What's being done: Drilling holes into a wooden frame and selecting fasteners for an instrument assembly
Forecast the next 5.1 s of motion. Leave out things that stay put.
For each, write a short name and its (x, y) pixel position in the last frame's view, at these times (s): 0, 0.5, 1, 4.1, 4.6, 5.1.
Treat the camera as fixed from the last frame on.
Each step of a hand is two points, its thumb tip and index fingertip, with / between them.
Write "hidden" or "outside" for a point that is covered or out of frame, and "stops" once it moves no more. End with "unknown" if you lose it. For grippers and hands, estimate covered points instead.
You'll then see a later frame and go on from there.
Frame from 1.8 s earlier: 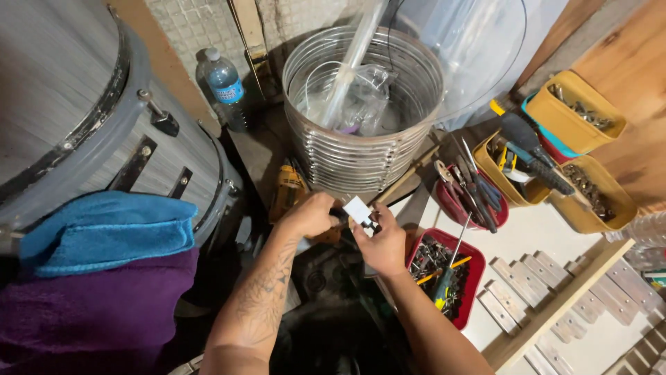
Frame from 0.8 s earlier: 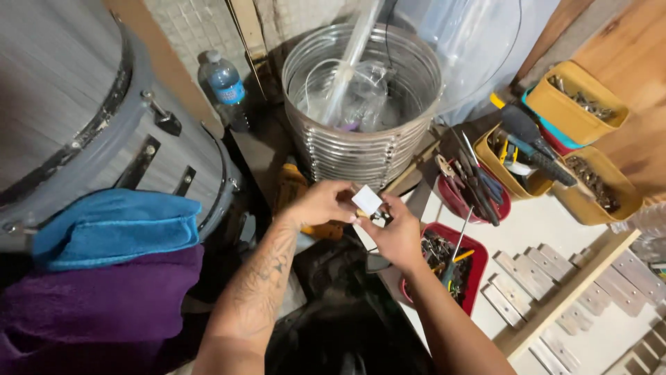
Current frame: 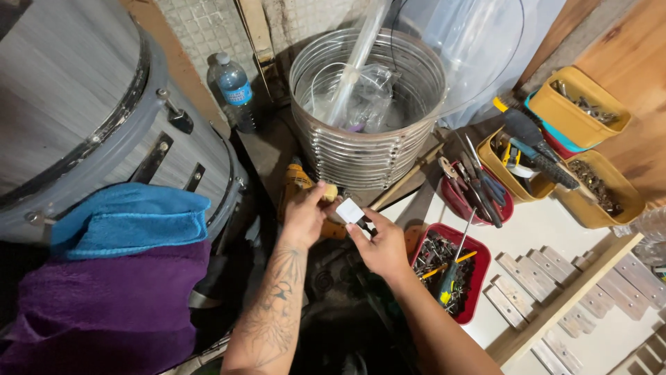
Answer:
left hand: (325, 181)/(323, 186) (331, 190)/(325, 195) (334, 194)/(326, 197) (275, 104)/(278, 103) (275, 96)/(278, 97) (272, 93)/(274, 96)

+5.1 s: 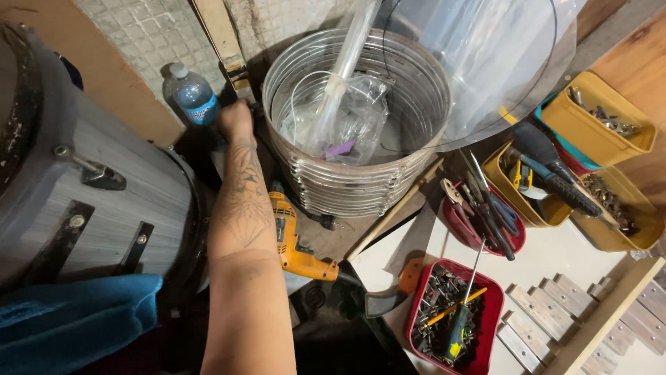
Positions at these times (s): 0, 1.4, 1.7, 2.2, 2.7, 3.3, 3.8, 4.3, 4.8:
left hand: (244, 101)/(247, 104) (235, 135)/(210, 136) (466, 266)/(468, 257) outside outside outside outside outside outside
right hand: (540, 362)/(530, 341) outside outside outside outside outside outside outside outside

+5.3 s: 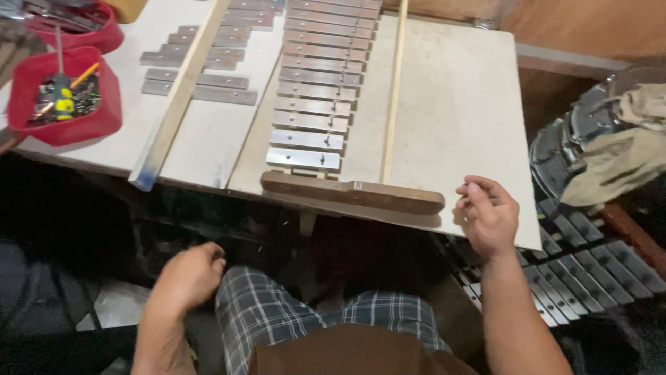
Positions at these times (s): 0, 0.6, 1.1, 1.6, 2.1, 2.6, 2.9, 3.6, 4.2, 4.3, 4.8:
green and yellow screwdriver: (62, 93) (62, 93) (62, 93) (62, 93) (62, 93) (62, 93) (67, 92) (207, 131) (209, 148) stops
left hand: (222, 263)/(222, 258) (138, 209)/(126, 195) (78, 125)/(48, 114) (50, 104)/(43, 96) (42, 94)/(42, 84) (16, 101)/outside (44, 85)/(22, 92) (208, 149)/(202, 148) (49, 95)/(3, 110) (28, 104)/outside (65, 101)/(60, 94)
right hand: (471, 184)/(467, 180) (479, 184)/(475, 178) (479, 183)/(476, 177) (483, 183)/(480, 178) (490, 181)/(485, 175) (496, 180)/(490, 175) (495, 181)/(488, 175) (489, 183)/(484, 176) stops

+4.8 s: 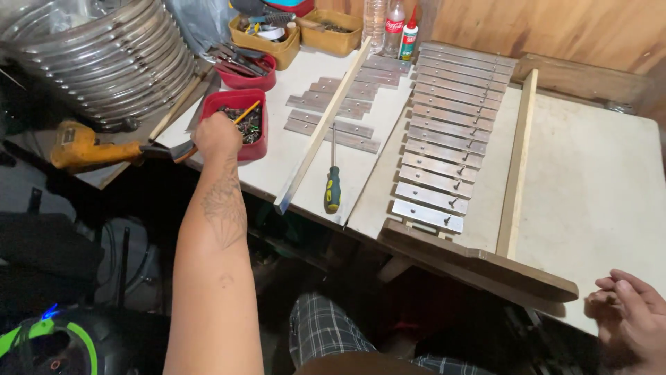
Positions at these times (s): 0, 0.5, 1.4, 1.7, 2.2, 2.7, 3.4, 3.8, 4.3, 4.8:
red plastic tub of screws and fasteners: (234, 125) (231, 126) (204, 169) (325, 287) (393, 324) (392, 323) (399, 317) (398, 320) (397, 323) (393, 321)
yellow pencil: (241, 117) (241, 117) (214, 165) (333, 280) (403, 316) (435, 337) (416, 330) (411, 338) (412, 342) (394, 330)
left hand: (229, 132)/(225, 126) (216, 141)/(170, 153) (156, 200)/(162, 189) (255, 267)/(270, 266) (329, 266)/(323, 253) (418, 363)/(428, 320) outside/(413, 348) (412, 356)/(408, 308) (400, 339)/(401, 316) outside/(434, 357)
right hand: (620, 283)/(613, 275) (622, 283)/(612, 271) (513, 346)/(493, 332) (434, 308)/(396, 289) (447, 322)/(416, 295) (455, 322)/(425, 304) (461, 323)/(427, 304) (459, 327)/(426, 301) (455, 328)/(421, 298) (452, 326)/(423, 299)

